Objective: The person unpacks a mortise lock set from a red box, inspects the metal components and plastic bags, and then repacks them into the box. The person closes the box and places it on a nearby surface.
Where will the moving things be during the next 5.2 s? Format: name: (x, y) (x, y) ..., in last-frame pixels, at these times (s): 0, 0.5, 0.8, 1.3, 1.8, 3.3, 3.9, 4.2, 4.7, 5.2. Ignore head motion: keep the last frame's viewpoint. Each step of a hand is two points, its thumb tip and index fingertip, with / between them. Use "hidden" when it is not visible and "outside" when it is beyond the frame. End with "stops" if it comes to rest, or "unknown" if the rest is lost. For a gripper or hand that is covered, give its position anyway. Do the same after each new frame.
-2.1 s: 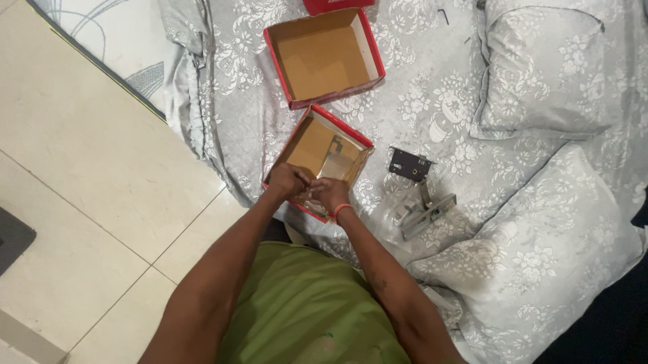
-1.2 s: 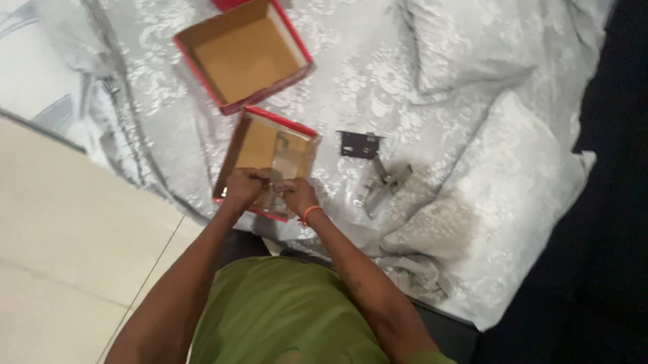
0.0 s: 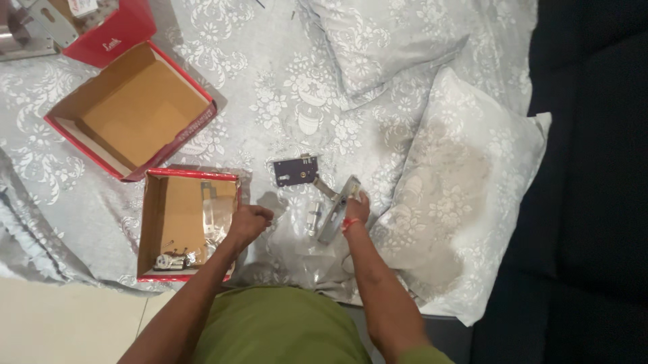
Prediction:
small clear packet of brass screws: (358, 192) (342, 180) (294, 184) (270, 193) (263, 204) (221, 192) stops
left hand: (265, 220)/(271, 214) (295, 200)/(298, 191) (289, 189)/(289, 183) (261, 195)/(263, 189) (252, 203)/(254, 200) (211, 194)/(210, 183) (215, 194)/(216, 189) stops
right hand: (351, 196)/(360, 191) (341, 183)/(342, 177) (303, 186)/(301, 175) (282, 191)/(278, 184) (274, 202)/(272, 199) (235, 186)/(224, 182) (232, 186)/(228, 180) (235, 186)/(230, 179) (236, 188)/(233, 181) (234, 194)/(227, 182)

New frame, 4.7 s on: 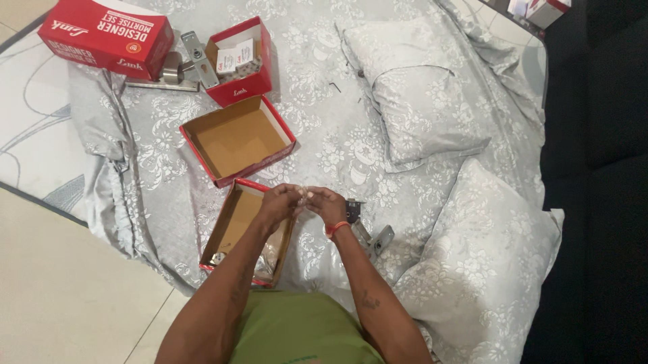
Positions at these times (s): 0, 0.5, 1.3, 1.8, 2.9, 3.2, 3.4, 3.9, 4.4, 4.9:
small clear packet of brass screws: (304, 195) (303, 192) (302, 196) (301, 194) (303, 191) (307, 190) (304, 190) (301, 193) (291, 196) (274, 210)
left hand: (301, 193)/(301, 191) (299, 191)/(300, 190) (298, 194)/(298, 192) (295, 186)/(298, 189) (302, 180)/(303, 180) (304, 185)/(305, 183) (302, 184)/(304, 184) (297, 187)/(299, 184) (286, 186)/(286, 188) (268, 206)/(271, 203)
right hand: (311, 194)/(308, 190) (312, 195)/(307, 187) (311, 194)/(309, 191) (309, 196)/(307, 189) (315, 187)/(311, 185) (318, 185)/(313, 182) (314, 186)/(312, 184) (312, 186)/(307, 182) (297, 189)/(293, 185) (281, 205)/(278, 201)

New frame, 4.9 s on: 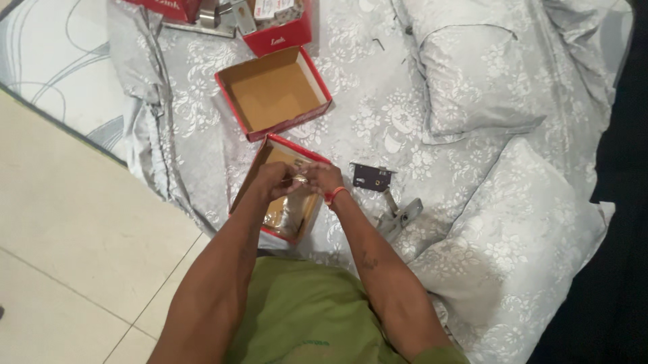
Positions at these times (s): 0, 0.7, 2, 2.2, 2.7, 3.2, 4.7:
small clear packet of brass screws: (300, 177) (299, 174) (294, 184) (295, 183) (285, 189) (285, 203) hidden
left hand: (294, 172)/(298, 169) (294, 170)/(295, 166) (292, 180)/(291, 180) (289, 182)/(289, 178) (279, 187)/(281, 184) (279, 199)/(281, 196) (277, 213)/(275, 206)
right hand: (307, 173)/(305, 168) (306, 173)/(301, 171) (302, 183)/(298, 179) (311, 180)/(302, 176) (293, 185)/(289, 182) (292, 199)/(288, 197) (279, 222)/(284, 218)

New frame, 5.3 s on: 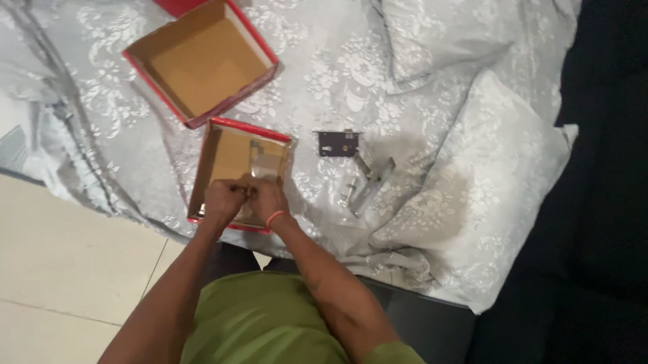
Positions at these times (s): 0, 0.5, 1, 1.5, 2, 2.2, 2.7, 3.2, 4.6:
silver door handle with backplate: (372, 187) (372, 187) (390, 177) (399, 187) stops
clear plastic bag with lock cylinder: (348, 191) (348, 191) (348, 191) (342, 190) (339, 163) (329, 173) (355, 139) (385, 104) (337, 116)
left hand: (244, 189)/(244, 186) (298, 188)/(300, 185) (311, 203)/(305, 196) (315, 182)/(315, 187) (338, 149)/(333, 151) (342, 148)/(336, 142) (332, 115)/(330, 107) (347, 77)/(348, 69) (314, 106)/(312, 72)
right hand: (252, 190)/(244, 182) (346, 199)/(353, 192) (394, 203)/(405, 202) (342, 215)/(350, 207) (336, 171)/(354, 144) (342, 158)/(345, 148) (387, 131)/(387, 128) (447, 81)/(450, 76) (377, 123)/(371, 104)

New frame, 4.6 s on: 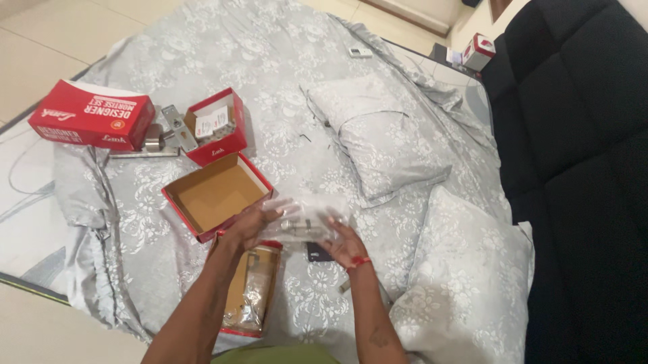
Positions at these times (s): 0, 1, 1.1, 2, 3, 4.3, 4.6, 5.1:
clear plastic bag with lock cylinder: (303, 220) (282, 239) (282, 235) (306, 206) (306, 185) (295, 209) stops
left hand: (281, 210)/(281, 192) (257, 237)/(268, 217) (256, 234)/(270, 214) (264, 210)/(271, 197) (261, 197)/(275, 192) (269, 213)/(279, 200) (268, 213)/(276, 199) (264, 218)/(275, 199)
right hand: (331, 221)/(328, 212) (310, 242)/(304, 224) (311, 240)/(304, 223) (323, 221)/(318, 218) (325, 209)/(330, 203) (324, 212)/(321, 207) (324, 215)/(321, 209) (318, 220)/(317, 202)

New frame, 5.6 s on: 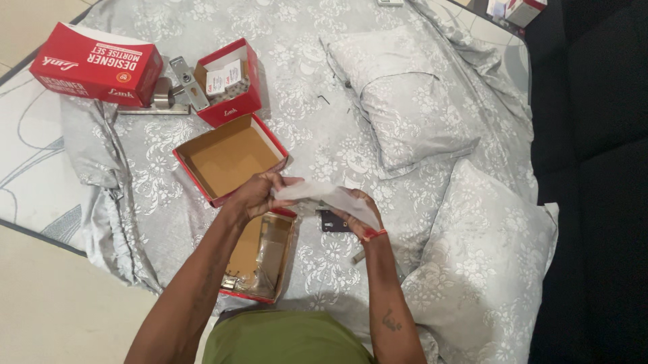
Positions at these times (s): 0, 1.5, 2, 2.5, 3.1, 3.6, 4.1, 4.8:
clear plastic bag with lock cylinder: (324, 199) (316, 184) (315, 186) (318, 199) (318, 192) (309, 196) (314, 196) (324, 190)
left hand: (278, 188)/(289, 161) (286, 182)/(292, 182) (287, 194)/(302, 186) (285, 188)/(291, 192) (291, 199)/(297, 182) (283, 201)/(285, 183) (288, 193)/(288, 166) (295, 182)/(290, 178)
right hand: (347, 200)/(345, 196) (337, 203)/(335, 194) (341, 197)/(337, 190) (347, 202)/(341, 195) (350, 202)/(339, 199) (339, 204)/(338, 199) (346, 200)/(347, 191) (364, 187)/(363, 186)

